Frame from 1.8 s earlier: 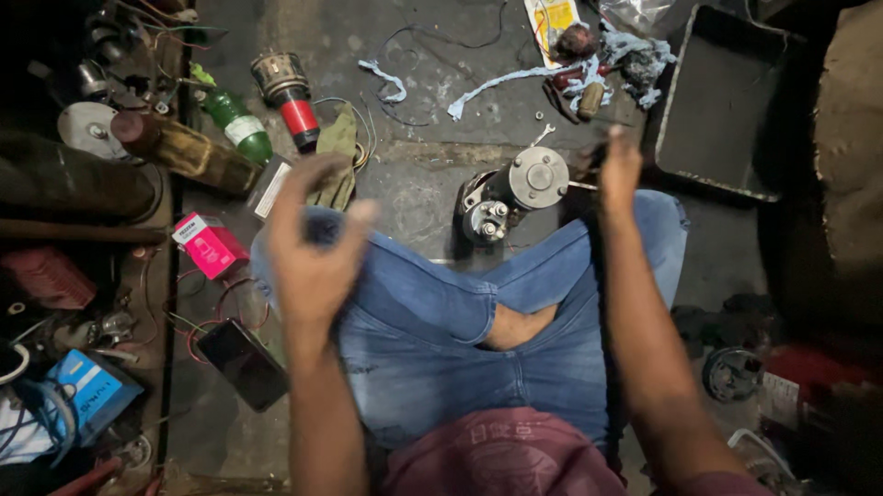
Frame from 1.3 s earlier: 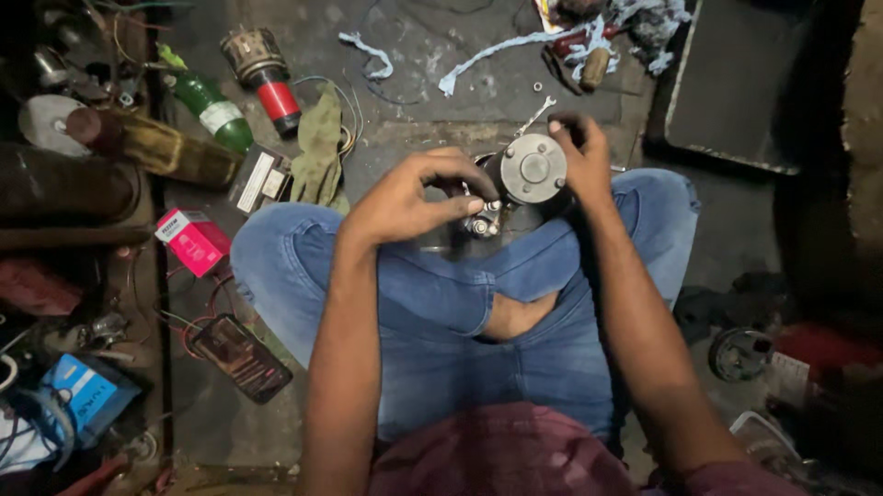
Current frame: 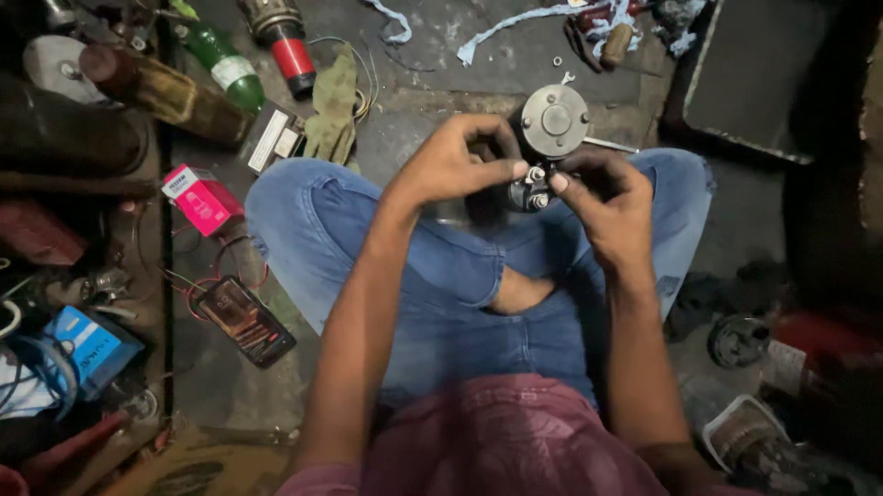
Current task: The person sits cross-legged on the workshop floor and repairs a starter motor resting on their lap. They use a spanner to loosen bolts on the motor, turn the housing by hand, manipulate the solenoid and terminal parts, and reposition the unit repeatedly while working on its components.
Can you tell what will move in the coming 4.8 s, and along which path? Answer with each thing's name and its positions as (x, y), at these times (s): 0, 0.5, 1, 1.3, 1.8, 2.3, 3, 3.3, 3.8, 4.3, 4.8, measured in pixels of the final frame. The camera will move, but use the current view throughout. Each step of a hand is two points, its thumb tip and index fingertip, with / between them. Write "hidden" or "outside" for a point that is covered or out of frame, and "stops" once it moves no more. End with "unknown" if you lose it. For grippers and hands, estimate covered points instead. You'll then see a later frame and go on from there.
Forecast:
starter motor with solenoid: (545, 143) (536, 148) (538, 151) (540, 153) (536, 153) (534, 155) (535, 155) (536, 155) (536, 152) (531, 159) (512, 162)
left hand: (525, 170)/(514, 163) (551, 146)/(554, 89) (548, 150)/(558, 99) (552, 153)/(561, 101) (545, 148)/(552, 97) (545, 152)/(556, 101) (548, 152)/(557, 104) (545, 150)/(557, 103) (546, 148)/(558, 100) (539, 151)/(548, 98) (522, 215)/(515, 91)
right hand: (556, 183)/(565, 166) (557, 184)/(564, 173) (566, 178)/(567, 167) (569, 177)/(561, 165) (555, 201)/(562, 174) (559, 191)/(560, 186) (566, 200)/(562, 174) (568, 193)/(554, 188) (576, 203)/(562, 176) (687, 109)/(673, 113) (565, 133)/(565, 130)

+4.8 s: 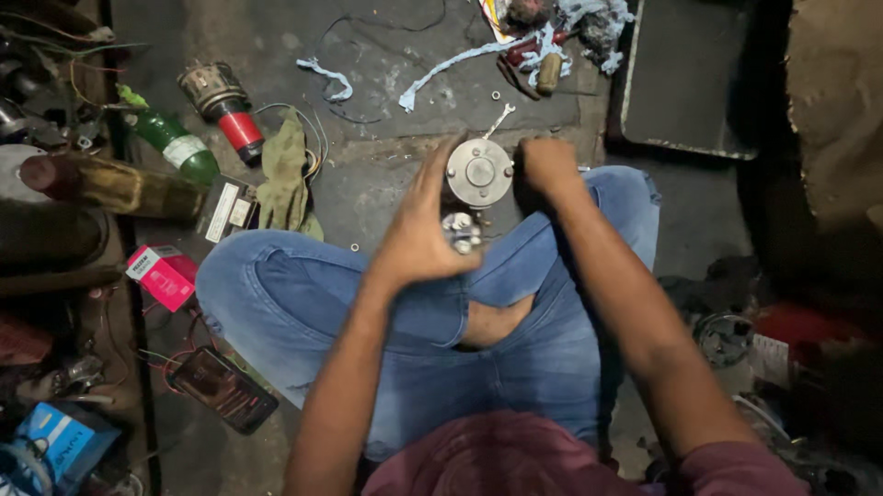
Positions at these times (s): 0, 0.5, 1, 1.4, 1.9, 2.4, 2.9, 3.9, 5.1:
starter motor with solenoid: (472, 194) (474, 192) (487, 191) (485, 189) (487, 191) (489, 192) (489, 185) (485, 176) (484, 178)
small steel spanner: (495, 125) (502, 125) (508, 124) (533, 219) (504, 244) (507, 244) (479, 235) (542, 231) (515, 216)
left hand: (483, 247)/(455, 133) (476, 248)/(461, 131) (500, 248)/(475, 134) (507, 231)/(470, 131) (507, 235)/(472, 132) (509, 239)/(472, 131) (498, 231)/(463, 126) (488, 220)/(463, 125) (488, 217)/(463, 123)
right hand: (526, 155)/(526, 151) (489, 133)/(493, 125) (511, 120)/(513, 101) (561, 197)/(553, 184) (546, 203)/(533, 193) (546, 201)/(541, 188) (531, 193)/(541, 186) (570, 203)/(568, 193) (545, 174)/(544, 161)

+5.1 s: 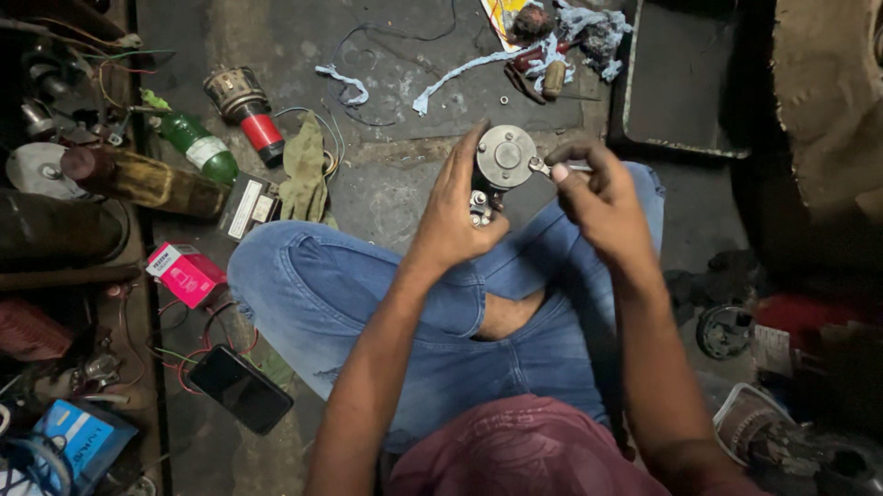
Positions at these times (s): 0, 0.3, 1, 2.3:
left hand: (500, 213)/(477, 122) (504, 211)/(480, 126) (500, 208)/(479, 126) (518, 193)/(474, 141)
right hand: (555, 170)/(554, 159) (550, 179)/(550, 164) (563, 178)/(553, 158) (538, 177)/(548, 173)

